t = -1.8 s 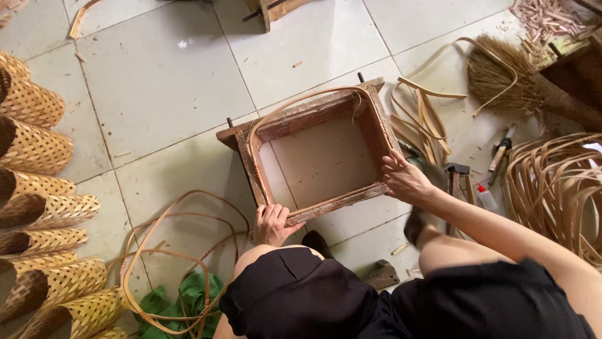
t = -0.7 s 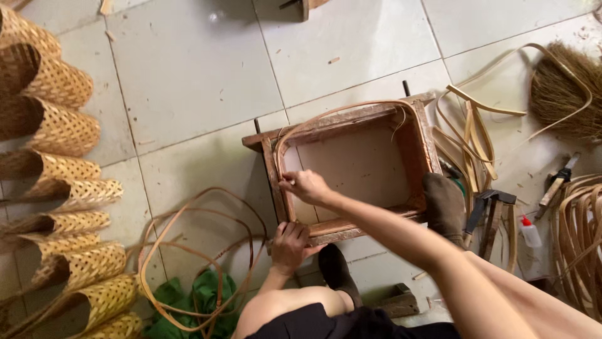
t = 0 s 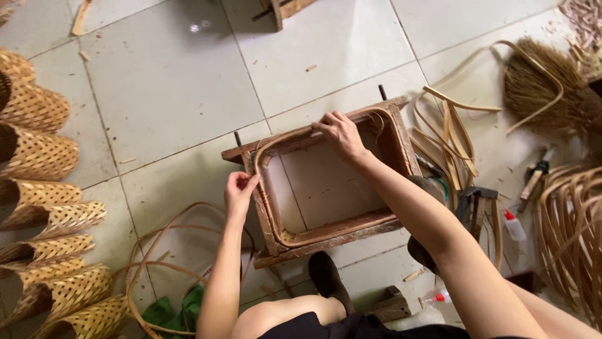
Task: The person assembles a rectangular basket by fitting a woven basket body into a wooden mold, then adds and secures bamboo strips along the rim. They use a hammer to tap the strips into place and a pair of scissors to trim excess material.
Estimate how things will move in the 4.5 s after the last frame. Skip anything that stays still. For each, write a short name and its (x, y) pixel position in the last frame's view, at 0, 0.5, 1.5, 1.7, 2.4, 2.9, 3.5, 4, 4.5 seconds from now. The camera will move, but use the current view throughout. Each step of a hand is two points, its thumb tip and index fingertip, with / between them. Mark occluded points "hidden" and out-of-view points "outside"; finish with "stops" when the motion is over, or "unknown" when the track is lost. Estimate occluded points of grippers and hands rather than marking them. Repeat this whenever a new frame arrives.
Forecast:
rectangular wooden mold: (329, 181) (329, 181) (329, 181) (329, 181) (329, 181) (322, 195) (331, 165) stops
bamboo rim hoop: (312, 129) (314, 146) (318, 136) (326, 144) (329, 153) (327, 151) (334, 133) (336, 129) (337, 120)
left hand: (260, 174)/(250, 176) (260, 169)/(246, 175) (318, 140)/(315, 129) (327, 150)/(318, 142) (328, 160)/(319, 153) (329, 155)/(321, 152) (339, 139)/(324, 108) (351, 127)/(325, 113) (347, 125)/(327, 114)
right hand: (327, 130)/(313, 124) (328, 145)/(318, 141) (328, 142)/(322, 131) (383, 123)/(372, 98) (389, 133)/(373, 110) (460, 195)/(459, 182) (356, 225)/(354, 213) (339, 219)/(342, 211) (335, 216)/(341, 209)

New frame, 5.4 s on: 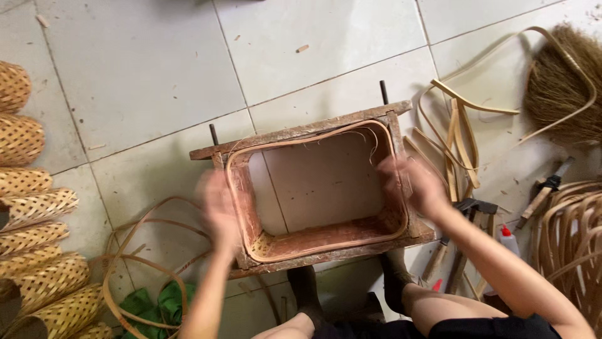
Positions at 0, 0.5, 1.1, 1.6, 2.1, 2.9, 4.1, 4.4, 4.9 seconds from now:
rectangular wooden mold: (316, 190) (316, 191) (317, 160) (309, 195) (309, 195) (309, 195) (309, 195) (309, 195) (301, 211)
bamboo rim hoop: (130, 235) (130, 235) (130, 235) (130, 235) (146, 259) (294, 73) (306, 108) (304, 112) (299, 118)
left hand: (225, 195)/(219, 177) (223, 185)/(228, 175) (223, 196)/(224, 188) (200, 238)/(195, 227) (182, 303)/(175, 299) (260, 254)/(258, 239) (282, 272)/(262, 261) (282, 273)/(264, 265) (278, 282)/(260, 272)
right hand: (393, 174)/(384, 161) (402, 171)/(402, 161) (420, 148)/(419, 129) (409, 150)/(408, 138) (424, 154)/(425, 152) (353, 250)/(326, 239) (390, 208)/(408, 182) (398, 217)/(404, 185) (403, 254)/(392, 229)

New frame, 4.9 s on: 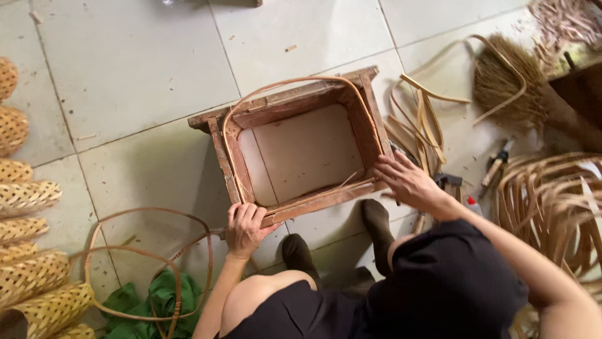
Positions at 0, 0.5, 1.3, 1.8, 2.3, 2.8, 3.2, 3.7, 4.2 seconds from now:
rectangular wooden mold: (299, 151) (289, 161) (297, 170) (294, 162) (294, 162) (294, 162) (294, 162) (290, 170) (301, 156)
bamboo rim hoop: (292, 81) (289, 81) (293, 99) (285, 115) (285, 126) (297, 126) (298, 128) (296, 123) (303, 120)
left hand: (279, 223)/(262, 214) (276, 232)/(257, 225) (281, 241)/(261, 232) (224, 158)/(216, 159) (226, 143)/(218, 140) (293, 127)/(289, 124) (294, 129)/(289, 126) (291, 129)/(286, 115) (301, 120)/(286, 96)
right hand: (386, 191)/(376, 170) (368, 202)/(372, 179) (314, 116)/(296, 105) (293, 117)/(278, 105) (294, 127)/(283, 117) (358, 110)/(345, 83) (358, 115)/(346, 87) (407, 194)/(376, 180) (323, 210)/(322, 203)

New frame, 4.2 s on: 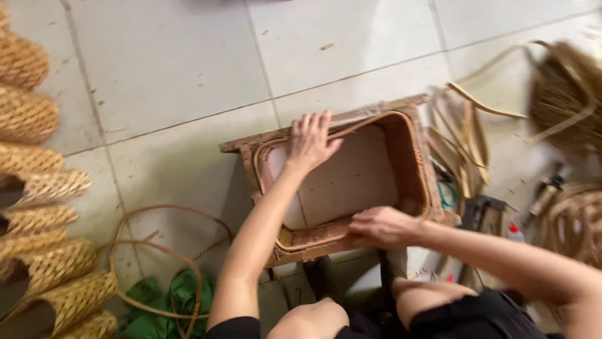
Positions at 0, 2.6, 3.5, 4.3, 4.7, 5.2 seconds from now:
rectangular wooden mold: (339, 183) (351, 177) stops
bamboo rim hoop: (339, 133) (354, 129) stops
woven bamboo basket body: (61, 306) outside (149, 205) (264, 126) (326, 190) (333, 164)
left hand: (340, 138)/(326, 111) outside (221, 235)/(195, 206) (238, 164)/(235, 152) (392, 244)/(397, 215) (314, 217)/(319, 210)

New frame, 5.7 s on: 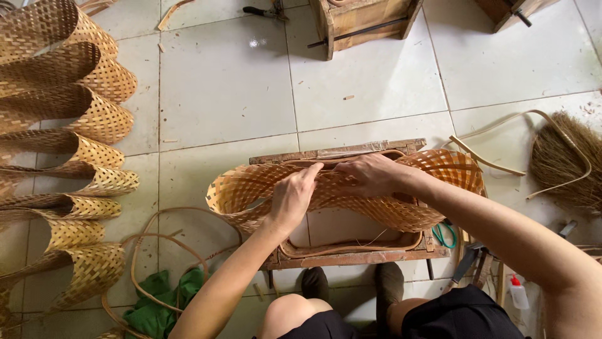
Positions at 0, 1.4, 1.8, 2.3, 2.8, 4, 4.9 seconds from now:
woven bamboo basket body: (343, 190) (349, 201) (353, 209) (346, 210) stops
left hand: (312, 179)/(318, 163) (247, 218)/(249, 194) (281, 211)/(283, 199) (300, 195)/(281, 198) (331, 209)/(332, 197) (338, 203)/(335, 192) (285, 175)/(275, 149)
right hand: (335, 194)/(340, 176) (363, 203)/(354, 191) (370, 211)/(358, 206) (347, 212)/(345, 211) (347, 210)/(345, 206) (409, 221)/(408, 198) (336, 187)/(327, 175)

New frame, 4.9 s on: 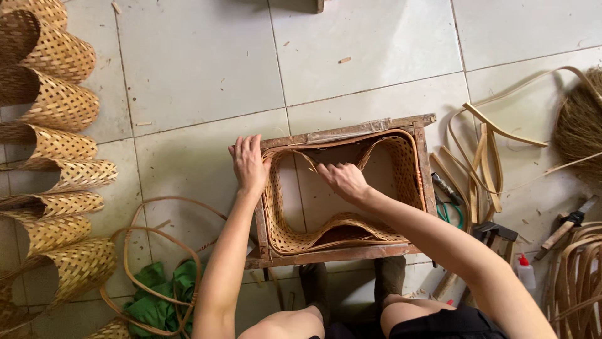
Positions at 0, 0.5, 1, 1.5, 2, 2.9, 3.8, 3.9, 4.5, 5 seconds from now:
left hand: (270, 160)/(257, 132) (309, 241)/(308, 208) (341, 234)/(348, 222) (345, 187)/(341, 134) (351, 171)/(343, 124) (350, 154)/(345, 121) (354, 155)/(341, 127) (354, 154)/(342, 127) (351, 152)/(337, 128) (358, 245)/(347, 219)
right hand: (328, 173)/(318, 159) (334, 191)/(328, 172) (412, 260)/(412, 232) (396, 159)/(388, 127) (329, 225)/(316, 203) (330, 166)/(320, 156) (350, 150)/(340, 135) (349, 150)/(340, 133) (340, 137)/(346, 134) (329, 231)/(323, 226)

